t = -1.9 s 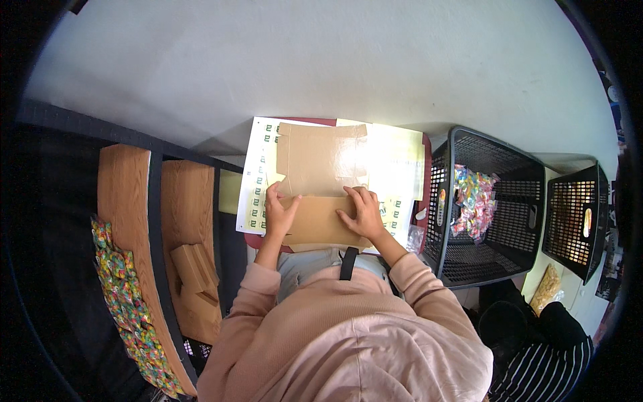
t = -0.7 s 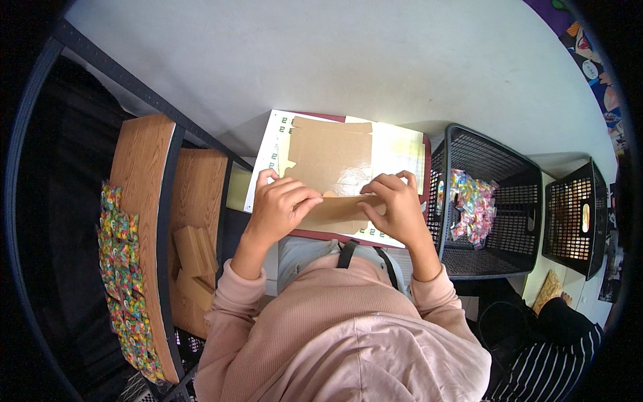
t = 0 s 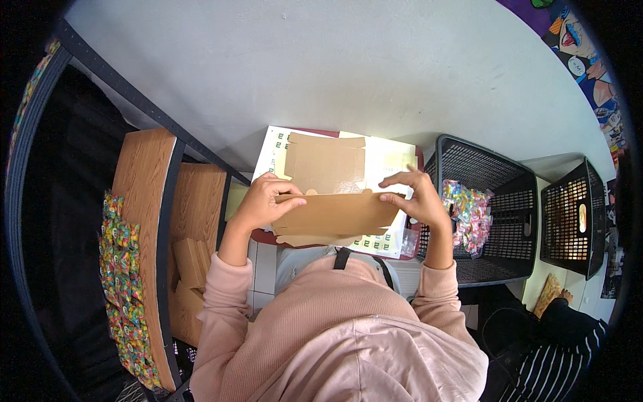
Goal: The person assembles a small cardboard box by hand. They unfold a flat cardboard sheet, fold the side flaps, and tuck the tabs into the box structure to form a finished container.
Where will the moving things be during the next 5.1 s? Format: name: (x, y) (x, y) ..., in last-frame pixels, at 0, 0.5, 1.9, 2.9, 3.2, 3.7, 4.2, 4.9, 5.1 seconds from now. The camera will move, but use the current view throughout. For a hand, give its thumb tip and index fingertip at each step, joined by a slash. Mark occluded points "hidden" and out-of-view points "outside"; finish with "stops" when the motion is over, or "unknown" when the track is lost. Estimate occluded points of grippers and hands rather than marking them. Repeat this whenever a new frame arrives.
brown die-cut cardboard box blank: (337, 211) (332, 192) (322, 194) (318, 195) stops
left hand: (304, 202)/(298, 198) (307, 175)/(294, 155) (323, 220)/(309, 201) (349, 226)/(357, 193) (348, 225)/(357, 189) (348, 225)/(358, 183) stops
right hand: (381, 200)/(383, 184) (363, 175)/(363, 175) (372, 201)/(379, 199) (368, 200)/(371, 186) (362, 204)/(363, 186) (363, 204)/(362, 184) (361, 189)/(362, 171) (366, 193)/(362, 176) (369, 205)/(364, 189)

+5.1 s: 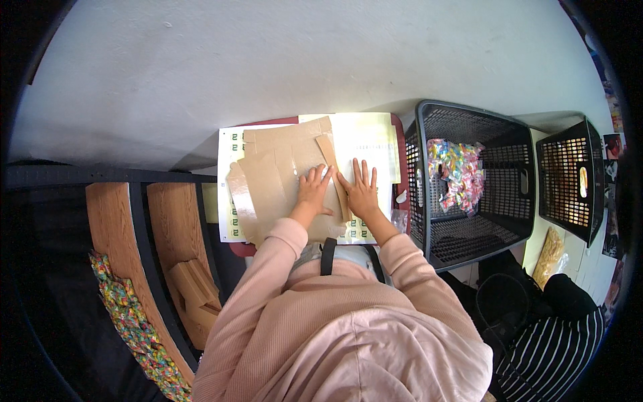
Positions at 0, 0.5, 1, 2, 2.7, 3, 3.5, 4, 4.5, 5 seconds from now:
brown die-cut cardboard box blank: (287, 188) (287, 187) (289, 191) (281, 156) (275, 206) (254, 147) (275, 121) (258, 131) (246, 114) (253, 100)
left hand: (330, 214)/(331, 167) (330, 215)/(330, 166) (299, 204)/(272, 181) (225, 193)/(229, 178) (209, 204)/(218, 193) (183, 224)/(191, 196) (231, 219)/(256, 185) (285, 231)/(275, 209) (294, 227)/(293, 191) unknown
right hand: (349, 189)/(340, 173) (356, 221)/(346, 205) (348, 197)/(352, 187) (382, 173)/(382, 163) (377, 181)/(384, 157) (402, 192)/(437, 165) (339, 222)/(347, 185) (359, 231)/(383, 210) (363, 216)/(372, 213) (354, 206)/(354, 213)

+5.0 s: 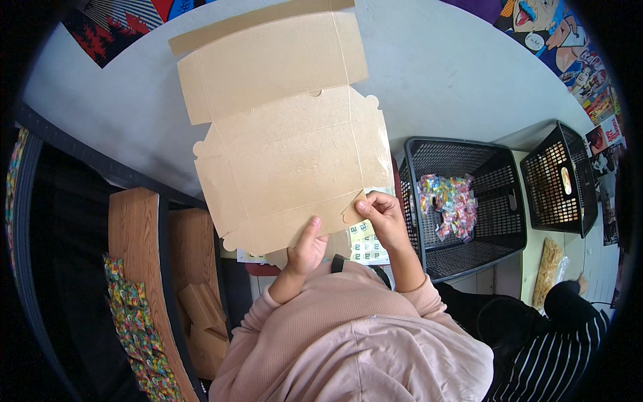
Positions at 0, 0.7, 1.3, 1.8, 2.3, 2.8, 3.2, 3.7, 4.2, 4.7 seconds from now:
brown die-cut cardboard box blank: (287, 129) (282, 127) (280, 128) (304, 122) (300, 129) (264, 164) (231, 221) (217, 256) (223, 315) (248, 350)
right hand: (357, 204)/(357, 211) (366, 193)/(364, 187) (360, 200)/(353, 210) (365, 188)/(357, 200) (352, 202)/(354, 178) (343, 210)/(335, 184) (319, 226)/(301, 201) (313, 252)/(296, 233) (296, 304)/(289, 287) (316, 336)/(310, 310)

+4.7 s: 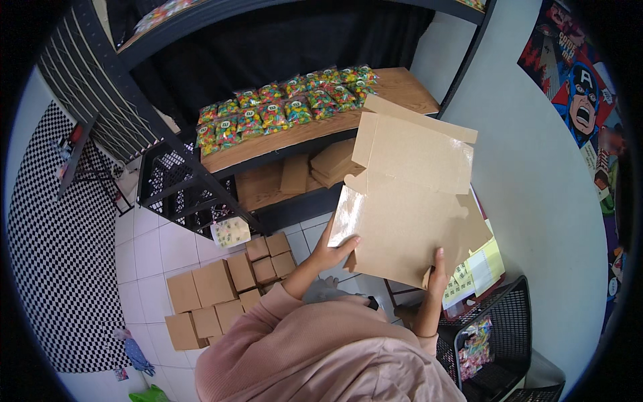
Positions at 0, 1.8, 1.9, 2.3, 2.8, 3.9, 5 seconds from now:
brown die-cut cardboard box blank: (407, 196) (393, 304) (397, 304) (409, 283) (436, 212) (496, 207) (505, 198)
left hand: (354, 235)/(348, 211) (301, 324)/(351, 321) (299, 320)/(351, 323) (362, 311)/(376, 298) (395, 223)/(400, 225) (470, 198)/(461, 208) (483, 173)/(484, 182)
right hand: (434, 250)/(443, 241) (419, 336)/(407, 334) (420, 335)/(408, 334) (431, 322)/(419, 317) (459, 260)/(446, 264) (509, 244)/(497, 248) (532, 239)/(525, 217)

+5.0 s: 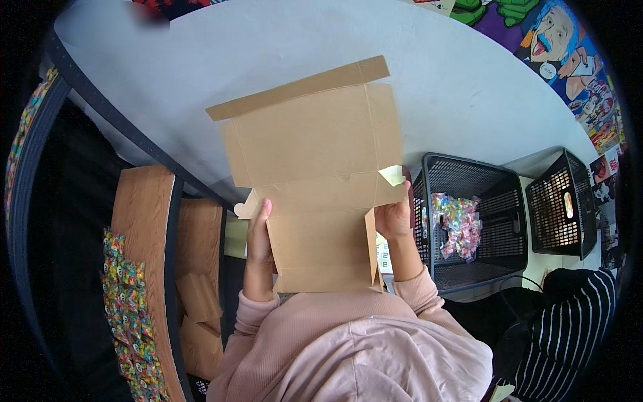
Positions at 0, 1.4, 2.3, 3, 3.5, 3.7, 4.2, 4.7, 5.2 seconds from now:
brown die-cut cardboard box blank: (320, 186) (329, 178) (330, 178) (330, 180) (326, 182) stops
left hand: (265, 200)/(280, 190) (280, 184)/(289, 178) (265, 184)/(274, 171) (286, 179)/(302, 180) (272, 178)/(290, 197) (268, 174)/(282, 193) (281, 181)/(297, 188) (285, 181)/(295, 197) (282, 185)/(296, 195)
right hand: (405, 185)/(367, 170) (382, 165)/(375, 177) (381, 166)/(377, 177) (379, 169)/(376, 182) (375, 170)/(371, 183) (373, 170)/(369, 180) (372, 171)/(366, 175) (380, 146)/(386, 136) (389, 142)/(381, 125)

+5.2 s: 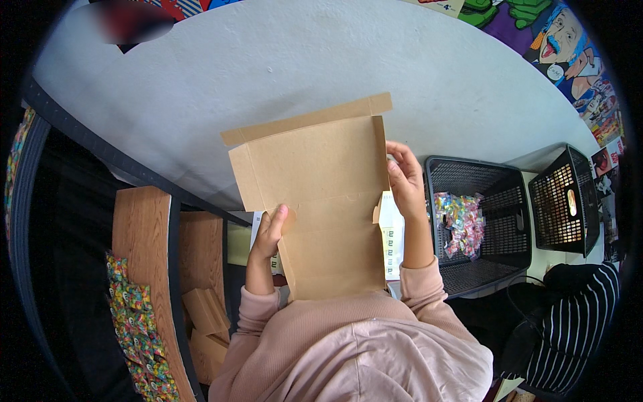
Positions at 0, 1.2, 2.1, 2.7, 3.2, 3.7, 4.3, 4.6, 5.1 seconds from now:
brown die-cut cardboard box blank: (323, 203) (331, 206) (333, 206) (330, 204) (332, 209) (334, 208) stops
left hand: (281, 206)/(296, 213) (289, 206)/(304, 211) (289, 197)/(297, 202) (288, 199)/(297, 198) (291, 198)/(290, 185) (285, 195)/(277, 165) (283, 159)/(294, 158) (282, 162)/(296, 166) (271, 161)/(292, 162)
right hand: (391, 159)/(382, 139) (383, 163)/(368, 173) (386, 142)/(371, 148) (381, 120)/(366, 129) (370, 155)/(365, 146) (365, 154)/(365, 142) (363, 152)/(363, 140) stops

